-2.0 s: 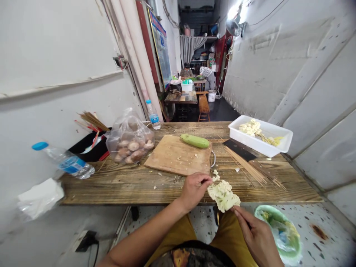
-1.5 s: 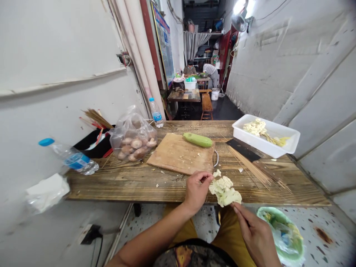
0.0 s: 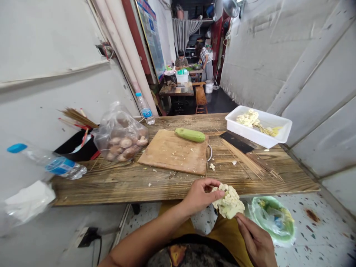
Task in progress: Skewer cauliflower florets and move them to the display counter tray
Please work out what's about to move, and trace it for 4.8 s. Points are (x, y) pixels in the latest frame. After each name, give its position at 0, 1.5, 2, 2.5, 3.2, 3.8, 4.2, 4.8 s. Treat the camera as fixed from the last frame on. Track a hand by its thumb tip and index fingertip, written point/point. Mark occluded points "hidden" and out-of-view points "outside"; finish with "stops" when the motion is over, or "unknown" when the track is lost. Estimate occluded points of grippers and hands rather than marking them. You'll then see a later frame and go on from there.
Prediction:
cauliflower skewer: (229, 201) (247, 117) hidden hidden hidden hidden hidden hidden
small cauliflower scrap: (212, 167) (212, 167) (212, 167) (212, 167) (214, 166) (282, 215) hidden hidden
right hand: (238, 225)/(233, 216) (250, 119)/(251, 120) unknown

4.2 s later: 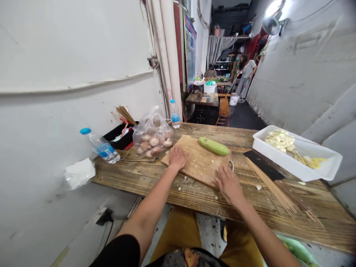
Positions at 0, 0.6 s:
left hand: (188, 153)/(181, 147) (186, 168)/(189, 166)
right hand: (218, 178)/(219, 168) (222, 169)/(221, 161)

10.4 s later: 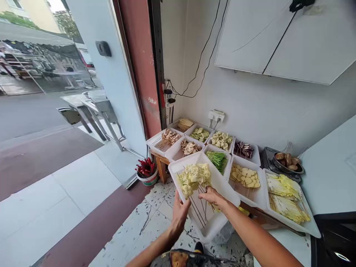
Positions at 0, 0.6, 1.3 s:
white plastic tray: (202, 196) (212, 176) (200, 162)
bunch of cauliflower skewers: (194, 179) (205, 165) (195, 148)
left hand: (191, 197)/(182, 184) (198, 176)/(193, 167) (187, 162)/(186, 157)
right hand: (199, 194)/(201, 188) (197, 182)/(199, 184) (190, 158)/(191, 163)

